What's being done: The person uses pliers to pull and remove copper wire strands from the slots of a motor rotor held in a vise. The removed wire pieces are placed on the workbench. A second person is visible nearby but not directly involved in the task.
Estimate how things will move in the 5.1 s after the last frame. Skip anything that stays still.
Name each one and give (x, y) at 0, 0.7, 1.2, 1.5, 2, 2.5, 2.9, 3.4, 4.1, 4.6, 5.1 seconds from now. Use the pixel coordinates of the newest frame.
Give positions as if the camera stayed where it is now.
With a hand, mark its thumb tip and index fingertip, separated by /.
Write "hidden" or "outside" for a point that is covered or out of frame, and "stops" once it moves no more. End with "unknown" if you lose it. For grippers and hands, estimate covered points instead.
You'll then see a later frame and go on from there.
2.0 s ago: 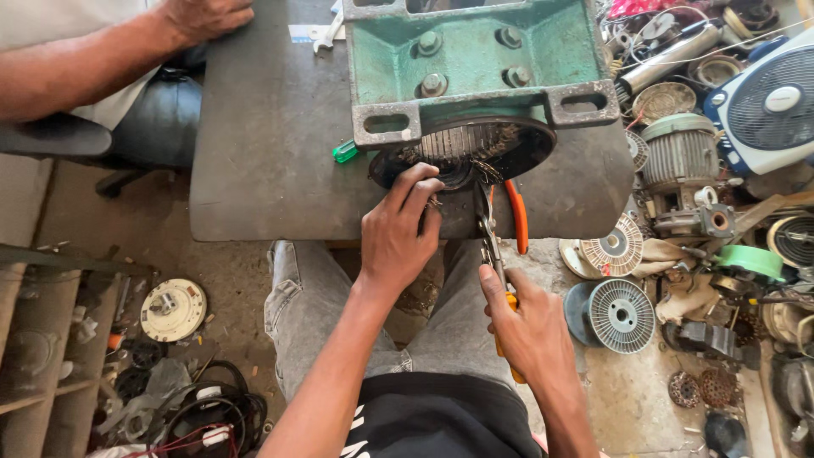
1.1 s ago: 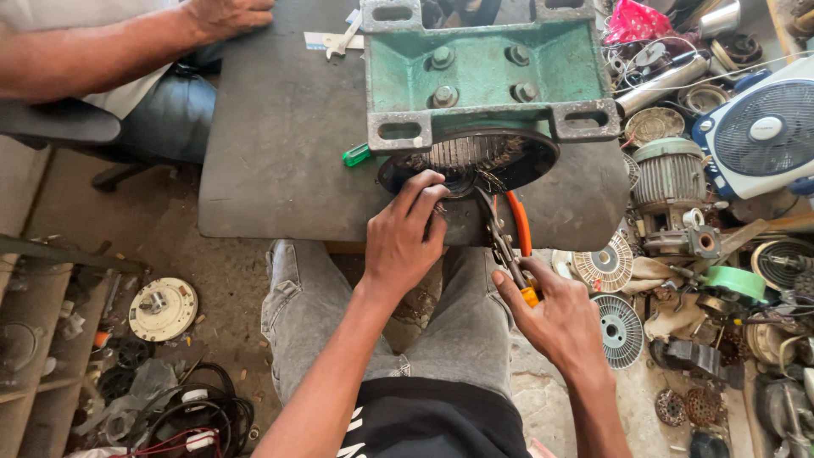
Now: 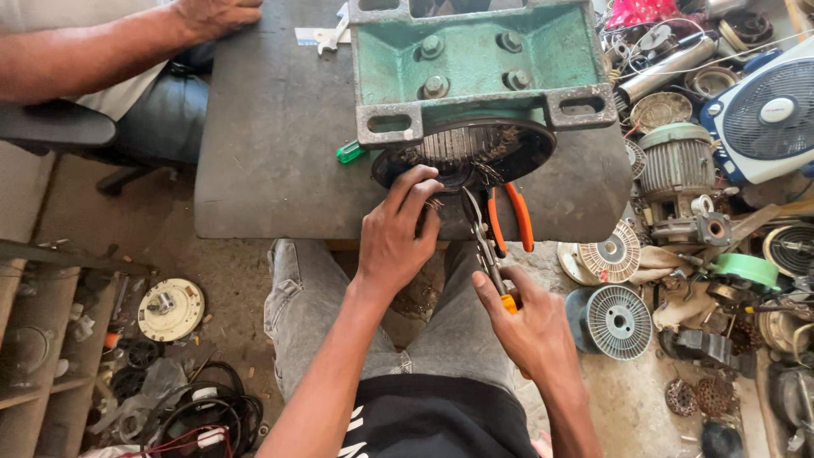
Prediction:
yellow-handled snips: (491, 263) (462, 265) (452, 259) (451, 261) (463, 287) (488, 277) (472, 296) (493, 265) (500, 261) (491, 267) (507, 263)
bunch of copper wire pieces: (432, 204) (422, 207) (418, 206) (417, 205) (417, 210) (427, 220) (432, 224) stops
left hand: (429, 206)/(433, 183) (431, 207)/(428, 187) (429, 207)/(422, 187) (429, 206)/(422, 187) (431, 209)/(422, 201) (440, 215)/(432, 208) (442, 221)/(435, 209) (442, 222)/(436, 208) unknown
right hand: (475, 276)/(496, 273) (454, 286)/(457, 294) (439, 274)/(452, 289) (439, 277)/(454, 299) (447, 306)/(463, 318) (477, 296)/(475, 304) (464, 312)/(475, 331) (491, 279)/(487, 305) (497, 278)/(502, 313) (485, 282)/(490, 315) (488, 280)/(514, 271)

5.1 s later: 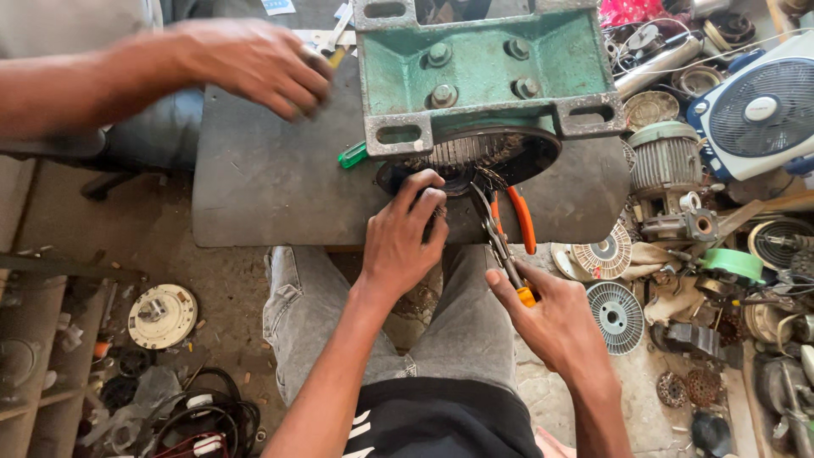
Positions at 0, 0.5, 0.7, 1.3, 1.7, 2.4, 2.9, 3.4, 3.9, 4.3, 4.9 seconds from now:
yellow-handled snips: (505, 257) (471, 257) (473, 264) (464, 253) (461, 254) (465, 261) (465, 265) (498, 293) (469, 274) (472, 271) (459, 267)
bunch of copper wire pieces: (436, 214) (430, 212) (430, 212) (429, 197) (429, 203) (422, 205) (422, 210) stops
left hand: (442, 216)/(439, 199) (438, 213)/(436, 196) (437, 213)/(439, 195) (444, 205)/(431, 174) (442, 207)/(434, 180) (431, 207)/(435, 182) (429, 209)/(430, 197) (431, 210)/(433, 195) stops
right hand: (488, 274)/(511, 264) (465, 279)/(479, 288) (470, 283)/(471, 303) (458, 266)/(460, 284) (450, 267)/(466, 281) (455, 278)/(468, 302) (461, 282)/(465, 302) (489, 311)/(475, 322) (467, 287)/(470, 318) (468, 284)/(472, 310) (440, 288)/(464, 298)

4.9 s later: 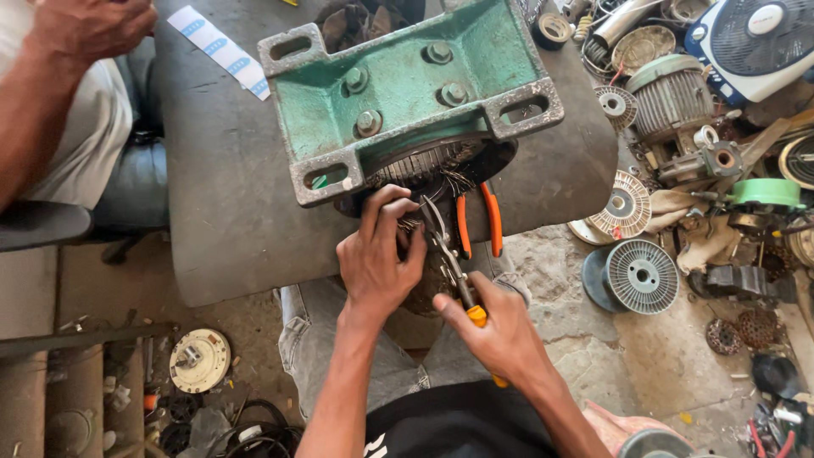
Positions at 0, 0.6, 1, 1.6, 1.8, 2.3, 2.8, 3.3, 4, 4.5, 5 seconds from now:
yellow-handled snips: (455, 274) (450, 269) (451, 274) (497, 263) (507, 291) (510, 274) (472, 258) (465, 295) (465, 276) (467, 275) (452, 266)
right hand: (439, 299)/(468, 303) (434, 298)/(456, 305) (435, 304)/(456, 312) (473, 278)/(474, 282) (483, 305)/(493, 305) (488, 295)/(488, 294) (461, 284)/(469, 294) (458, 320)/(471, 331) (452, 296)/(465, 302) (455, 297)/(474, 297) (442, 287)/(455, 289)

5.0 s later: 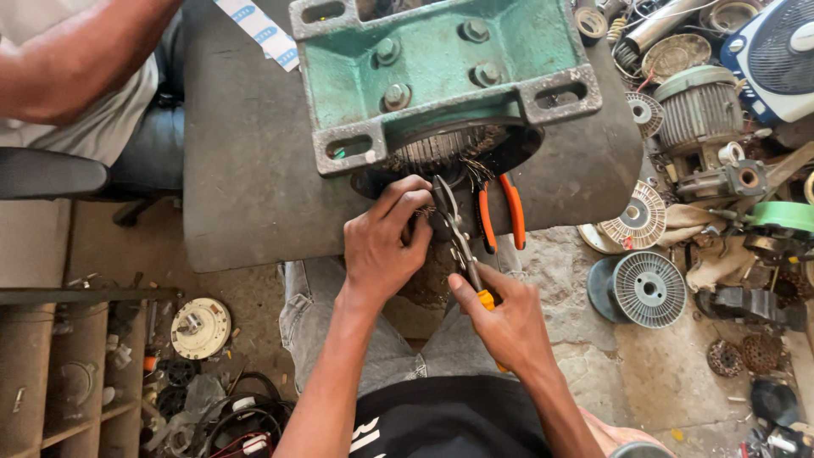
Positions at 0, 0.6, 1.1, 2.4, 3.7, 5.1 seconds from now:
yellow-handled snips: (464, 257) (459, 257) (456, 256) (529, 264) (466, 270) (474, 260)
left hand: (424, 214)/(428, 197) (426, 218)/(425, 200) (423, 221)/(423, 202) (429, 206)/(426, 196) (423, 198)/(421, 191) (432, 201)/(432, 177)
right hand: (452, 277)/(465, 281) (447, 274)/(459, 286) (445, 274)/(456, 291) (513, 279)/(499, 275) (453, 288)/(463, 303) (461, 279)/(489, 260)

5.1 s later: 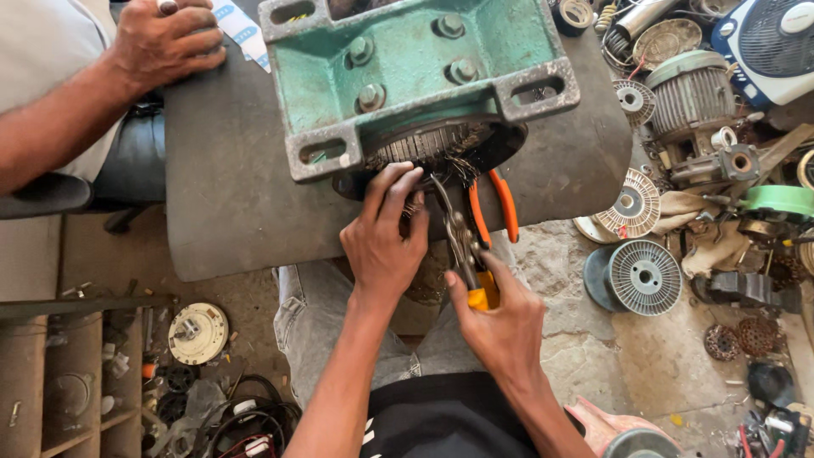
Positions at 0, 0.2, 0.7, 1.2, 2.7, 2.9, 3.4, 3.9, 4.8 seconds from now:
yellow-handled snips: (464, 256) (468, 283) (469, 283) (462, 268) (475, 242) (471, 265) (461, 258) (457, 258) (467, 296)
left hand: (419, 198)/(418, 173) (422, 202)/(417, 181) (424, 185)/(415, 181) (420, 196)/(413, 180) (420, 200)/(415, 192) stops
right hand: (452, 275)/(479, 255) (452, 303)/(474, 278) (455, 303)/(474, 283) (448, 290)/(465, 279) (465, 261)/(469, 268) (460, 283)/(463, 293) (451, 275)/(464, 286) (445, 276)/(469, 283) (456, 315)/(476, 329)

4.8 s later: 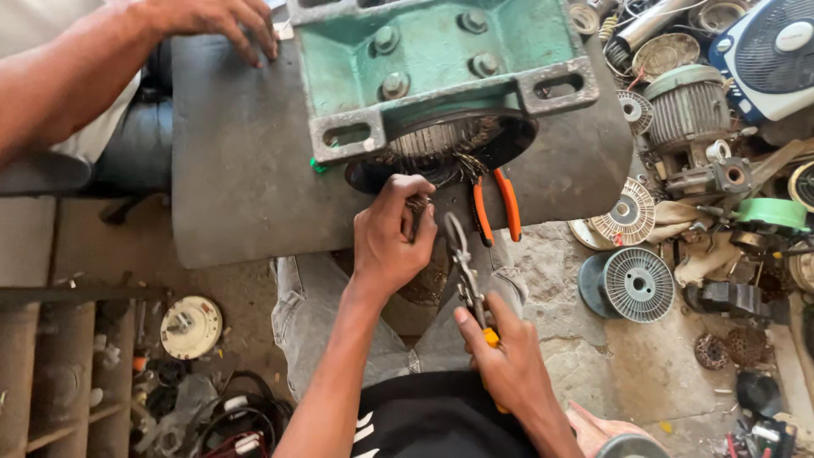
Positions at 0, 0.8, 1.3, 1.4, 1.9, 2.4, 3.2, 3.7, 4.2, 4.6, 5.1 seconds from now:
yellow-handled snips: (469, 294) (476, 273) (470, 261) (469, 261) (463, 261) (458, 257) (465, 255) (467, 278) (461, 282) (458, 263) (446, 256)
left hand: (428, 207)/(423, 190) (429, 195)/(422, 173) (429, 194)/(422, 182) (429, 195)/(420, 183) (428, 196)/(423, 181) (426, 197)/(423, 183) (421, 201)/(418, 190) (424, 196)/(423, 179) (425, 194)/(421, 184) stops
right hand: (459, 312)/(478, 327) (472, 295)/(470, 305) (461, 275)/(467, 289) (461, 277)/(466, 291) (452, 278)/(465, 289) (444, 275)/(461, 293) (450, 275)/(467, 285) (472, 302)/(454, 305) (457, 305)/(448, 309) (447, 281)/(465, 292) (424, 288)/(442, 281)

